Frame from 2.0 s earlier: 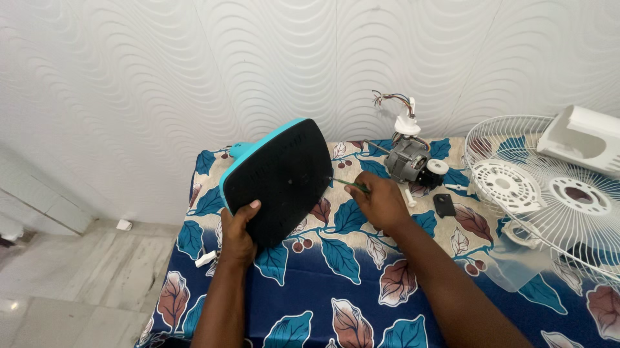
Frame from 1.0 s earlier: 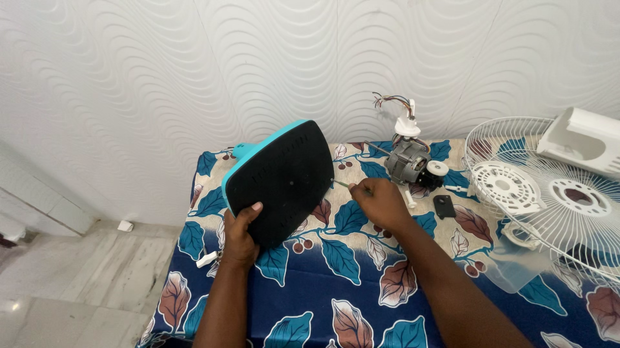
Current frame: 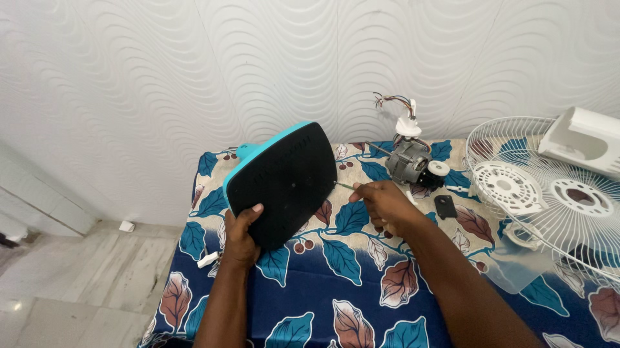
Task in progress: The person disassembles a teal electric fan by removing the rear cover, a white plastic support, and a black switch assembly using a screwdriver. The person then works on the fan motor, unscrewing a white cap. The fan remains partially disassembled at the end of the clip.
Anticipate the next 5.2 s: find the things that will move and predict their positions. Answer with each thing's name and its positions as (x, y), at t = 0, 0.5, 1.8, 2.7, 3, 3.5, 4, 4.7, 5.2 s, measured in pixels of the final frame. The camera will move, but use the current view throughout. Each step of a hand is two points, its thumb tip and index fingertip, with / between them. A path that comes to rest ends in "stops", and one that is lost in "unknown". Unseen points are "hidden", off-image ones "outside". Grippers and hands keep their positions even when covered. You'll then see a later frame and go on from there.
right hand: (354, 189)/(353, 200) (352, 191)/(354, 201) (359, 190)/(354, 183) (349, 190)/(353, 183) (351, 192)/(354, 188) (349, 191)/(352, 188) (345, 192)/(352, 186) stops

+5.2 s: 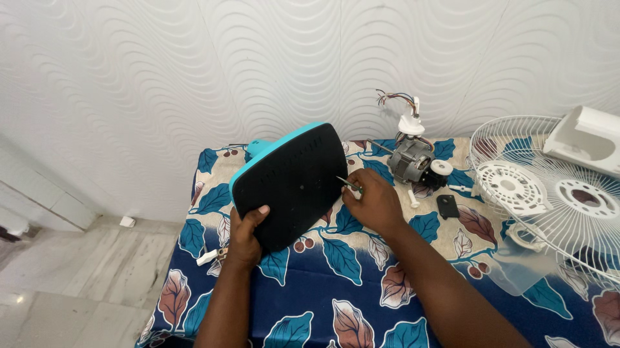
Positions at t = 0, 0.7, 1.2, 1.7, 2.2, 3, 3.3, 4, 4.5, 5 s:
green screwdriver: (353, 186) (354, 185) (354, 185) (355, 183) (355, 184) (357, 182) (370, 178) (361, 185) stops
right hand: (345, 192)/(351, 184) (345, 190)/(350, 186) (347, 191)/(351, 184) (346, 191)/(353, 184) (347, 192)/(351, 187) (345, 190)/(354, 184) (356, 184)/(362, 177) (348, 193)/(352, 188) stops

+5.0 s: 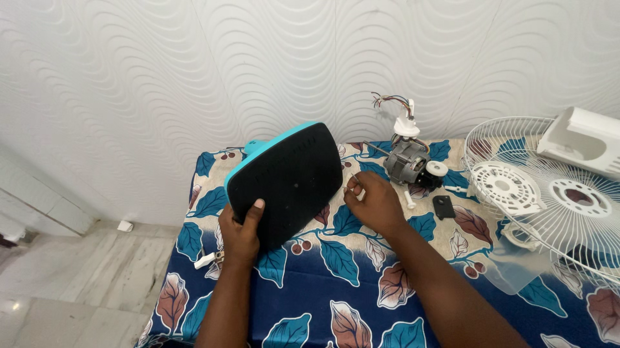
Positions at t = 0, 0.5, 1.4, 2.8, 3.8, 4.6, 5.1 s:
teal fan base housing: (261, 149) (261, 148) (263, 147) (254, 149) (240, 154) (257, 146) (261, 147)
green screwdriver: (359, 184) (349, 192) (337, 210) (349, 195) (359, 181) stops
left hand: (261, 201)/(259, 198) (256, 202)/(207, 185) (307, 230)/(313, 210) (235, 246)/(230, 241) (248, 199)/(228, 200) (238, 203)/(234, 214) (232, 205)/(227, 208)
right hand: (348, 193)/(352, 188) (336, 194)/(338, 192) (320, 213)/(318, 212) (333, 190)/(336, 202) (338, 184)/(341, 167) (330, 191)/(332, 169) (322, 194)/(345, 170)

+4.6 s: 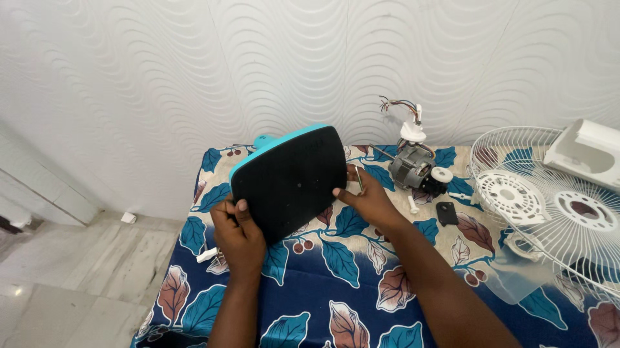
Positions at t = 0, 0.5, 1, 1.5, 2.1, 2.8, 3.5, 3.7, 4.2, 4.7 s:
teal fan base housing: (270, 144) (275, 144) (278, 143) (277, 143) (280, 142) (282, 141) (284, 146) (296, 179) stops
black vented cover plate: (290, 184) (291, 186) (291, 186) (291, 185) (292, 185) (293, 185) (297, 190) (299, 190) (323, 198) (352, 205)
green screwdriver: (360, 181) (361, 180) (358, 178) (355, 179) (354, 179) (353, 180) (364, 178) (372, 180) (375, 189) (381, 202)
left hand: (244, 200)/(239, 210) (238, 201)/(232, 205) (241, 197)/(236, 211) (240, 198)/(235, 208) (237, 190)/(234, 199) (247, 165)/(228, 180) (242, 175)/(234, 194) (248, 197)/(239, 203) (271, 216)/(269, 211) (324, 233)/(305, 226)
right hand: (334, 192)/(337, 170) (327, 195)/(350, 172) (320, 196)/(355, 169) (319, 200)/(353, 173) (318, 200)/(356, 173) (316, 201)/(356, 174) (329, 190)/(357, 175) (353, 168)/(358, 177) (388, 160)/(366, 175) (408, 157)/(393, 176)

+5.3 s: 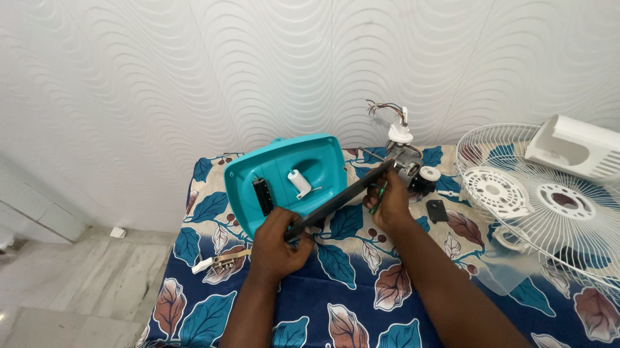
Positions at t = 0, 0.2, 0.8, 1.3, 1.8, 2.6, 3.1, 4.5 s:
black vented cover plate: (340, 200) (338, 194) (385, 192) (395, 192) (420, 185) (434, 187) (470, 183) (517, 195)
green screwdriver: (378, 198) (378, 198) hidden hidden hidden hidden hidden (539, 248)
left hand: (306, 234)/(298, 225) (311, 228)/(302, 221) (346, 239)/(345, 217) (344, 234)/(349, 206) (353, 230)/(360, 215) (369, 213)/(359, 195) (419, 192)/(420, 189) (468, 186)/(461, 195)
right hand: (393, 164)/(375, 174) (387, 161)/(374, 174) (392, 172)/(368, 160) (403, 177)/(374, 159) (409, 183)/(381, 166) (418, 177)/(392, 160) (416, 186)/(387, 168) (511, 223)/(531, 218)

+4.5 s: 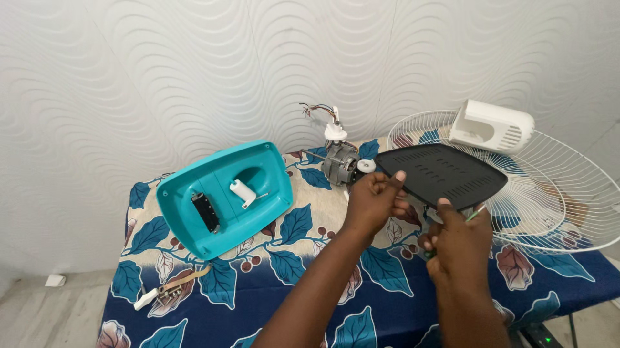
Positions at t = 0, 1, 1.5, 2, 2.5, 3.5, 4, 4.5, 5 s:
teal fan base housing: (226, 198) (226, 198) (226, 198) (226, 198) (227, 197) (228, 190) stops
black vented cover plate: (442, 176) (470, 179) stops
green screwdriver: (465, 220) (476, 219) (406, 197) (309, 179) (304, 193) (310, 188) (310, 187) (279, 202) (274, 207)
left hand: (402, 174)/(399, 183) (415, 218)/(421, 195) (370, 211)/(374, 187) (293, 213)/(295, 200) (242, 204)/(241, 193) (241, 210)/(241, 201) (280, 211)/(278, 209) (287, 214)/(273, 209) (277, 206)/(269, 196)
right hand: (440, 201)/(455, 195) (458, 190)/(466, 187) (400, 178)/(391, 185) (299, 175)/(298, 186) (291, 199)/(298, 196) (297, 189)/(301, 189) (302, 185)/(305, 183) (283, 214)/(277, 197) (280, 211)/(277, 204)

